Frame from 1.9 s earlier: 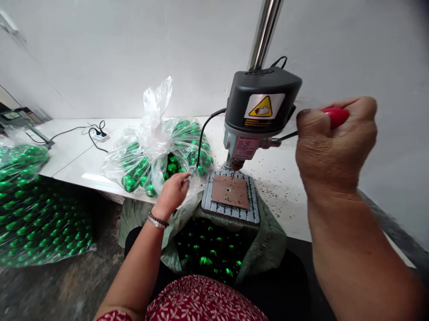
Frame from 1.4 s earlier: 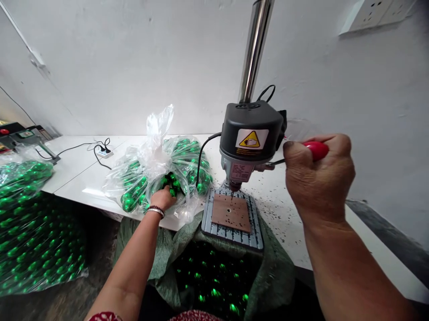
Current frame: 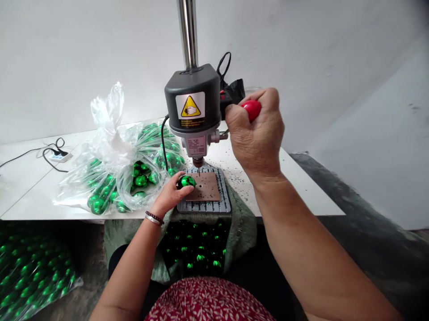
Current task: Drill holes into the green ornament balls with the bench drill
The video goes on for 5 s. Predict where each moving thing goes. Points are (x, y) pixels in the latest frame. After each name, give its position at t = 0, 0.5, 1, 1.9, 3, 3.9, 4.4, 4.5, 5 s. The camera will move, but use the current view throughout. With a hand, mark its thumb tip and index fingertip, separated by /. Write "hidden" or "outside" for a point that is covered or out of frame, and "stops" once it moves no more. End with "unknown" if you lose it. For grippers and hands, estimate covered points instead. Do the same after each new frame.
drill feed lever with red knob: (251, 110) (251, 110) (251, 111) (255, 127) (250, 153) (252, 97) stops
green ornament ball: (187, 184) (194, 181) (197, 182) (202, 182) (201, 183) (194, 189) (187, 215) (185, 250) hidden
left hand: (192, 186)/(188, 175) (200, 188)/(195, 173) (203, 189)/(199, 172) (206, 192)/(202, 174) (207, 192)/(201, 174) (201, 194)/(199, 191) (189, 218)/(185, 201) (178, 203)/(175, 192) (152, 188)/(148, 177)
right hand: (232, 104)/(241, 109) (231, 105)/(239, 108) (231, 107)/(243, 110) (232, 119)/(245, 126) (233, 145)/(241, 149) (233, 99)/(242, 103) stops

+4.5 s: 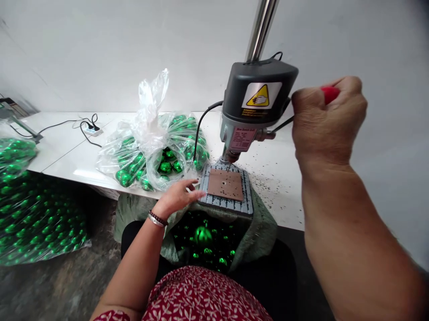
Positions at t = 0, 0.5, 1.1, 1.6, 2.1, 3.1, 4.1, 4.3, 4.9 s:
drill feed lever with red knob: (328, 95) (330, 95) (330, 95) (330, 95) (328, 87) (330, 89) (325, 135) (323, 140) (309, 158)
green ornament ball: hidden hidden (208, 184) (214, 176) (220, 176) (225, 178) stops
left hand: (203, 192)/(199, 181) (174, 174)/(171, 163) (213, 191)/(207, 173) (220, 182)/(216, 167) (223, 184)/(221, 168) (230, 186)/(227, 169) stops
right hand: (304, 93)/(313, 99) (304, 95)/(316, 98) (309, 89)/(321, 99) (306, 90)/(328, 99) (304, 81)/(329, 91) (306, 86)/(327, 94) (304, 130)/(311, 135) (301, 134)/(307, 138) (289, 145)/(298, 149)

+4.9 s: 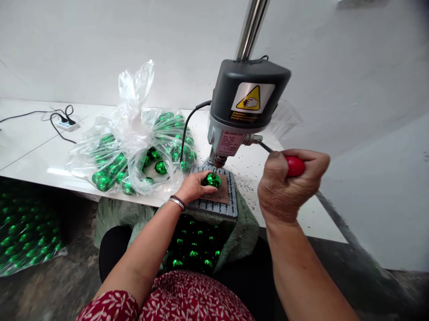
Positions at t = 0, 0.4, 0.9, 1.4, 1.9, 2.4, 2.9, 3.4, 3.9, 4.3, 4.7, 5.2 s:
drill feed lever with red knob: (294, 166) (283, 177) (315, 114) (317, 115) (318, 115) (315, 114) (316, 115) (312, 134) (303, 151) (293, 167) (293, 165) (313, 119)
green ornament ball: (212, 181) (213, 181) (199, 207) hidden hidden hidden hidden hidden hidden hidden hidden hidden
green ornament ball: hidden hidden hidden hidden (182, 179) (206, 177) (211, 181) (212, 182) (212, 181) (212, 181) (212, 182) (202, 200)
left hand: (216, 190)/(215, 174) (216, 190)/(215, 177) (199, 218)/(203, 195) (164, 172)/(166, 166) (184, 188)/(181, 169) (210, 178)/(204, 174) (214, 188)/(209, 174) (216, 189)/(210, 175) (215, 189)/(209, 174) (215, 190)/(210, 174) (216, 189)/(211, 176) (200, 211)/(202, 190)
right hand: (276, 152)/(284, 156) (271, 161)/(277, 165) (287, 110)/(300, 113) (289, 110)/(299, 114) (294, 109)/(304, 114) (287, 106)/(304, 114) (290, 107)/(308, 115) (289, 124)/(302, 131) (284, 141)/(293, 146) (277, 152)/(283, 156) (278, 151)/(282, 154) (290, 113)/(299, 118)

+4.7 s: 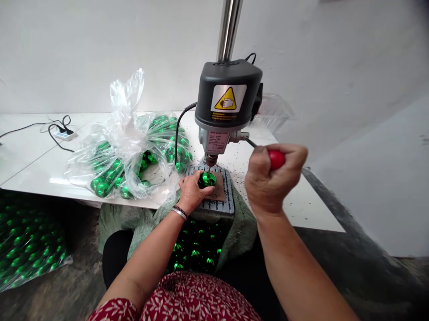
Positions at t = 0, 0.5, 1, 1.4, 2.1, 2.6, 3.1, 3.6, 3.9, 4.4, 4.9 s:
drill feed lever with red knob: (275, 160) (288, 115) (289, 117) (289, 116) (288, 117) (287, 117) (288, 117) (289, 117) (288, 120) (285, 140) (275, 161)
green ornament ball: (208, 181) (197, 200) hidden hidden hidden hidden hidden hidden hidden hidden hidden
green ornament ball: hidden hidden hidden hidden (180, 182) (195, 176) (203, 175) (207, 180) stops
left hand: (212, 188)/(206, 176) (196, 210)/(196, 190) unknown
right hand: (260, 148)/(265, 150) (267, 111)/(276, 115) (267, 112)/(276, 115) (267, 112)/(274, 116) (264, 114)/(278, 117) (263, 114)/(280, 117) (266, 110)/(281, 116) (266, 109)/(282, 115) (264, 116)/(279, 121) (265, 131)/(275, 136) (258, 151)/(264, 154)

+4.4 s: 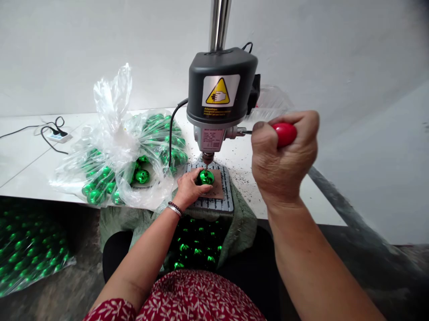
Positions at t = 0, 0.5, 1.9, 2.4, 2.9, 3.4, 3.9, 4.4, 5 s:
drill feed lever with red knob: (284, 134) (273, 158) (287, 103) (288, 103) (284, 108) (283, 109) (285, 107) (285, 108) (283, 135)
green ornament ball: (142, 177) (142, 177) (142, 177) (150, 177) (140, 170) (184, 174) (202, 176) (208, 177) (206, 178)
left hand: (211, 187)/(206, 169) (211, 187)/(207, 171) (142, 180)/(144, 170) (154, 169)/(156, 168) (150, 170)/(145, 163) (185, 174)/(181, 163) (204, 180)/(197, 166) (209, 186)/(206, 168) (210, 187)/(207, 169)
right hand: (261, 125)/(273, 130) (255, 147)/(262, 151) (261, 101)/(273, 101) (262, 102)/(275, 102) (256, 103)/(272, 104) (259, 103)/(273, 108) (262, 100)/(275, 107) (262, 100)/(275, 107) (261, 125)/(272, 131)

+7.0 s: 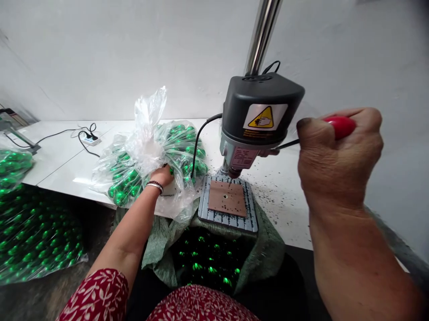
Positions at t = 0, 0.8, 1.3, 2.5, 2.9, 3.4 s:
drill feed lever with red knob: (339, 127) (336, 130) (336, 130) (337, 139) (329, 170) (312, 187)
green ornament ball: (169, 169) (211, 196) (222, 193) (229, 191) stops
left hand: (171, 176)/(171, 169) (211, 198)/(206, 185) (225, 191)/(221, 184) (235, 201)/(227, 182) stops
right hand: (300, 123)/(319, 125) (302, 125)/(321, 130) (309, 119)/(321, 128) (308, 131)/(326, 139) (304, 159)/(314, 165) (293, 173)/(300, 177)

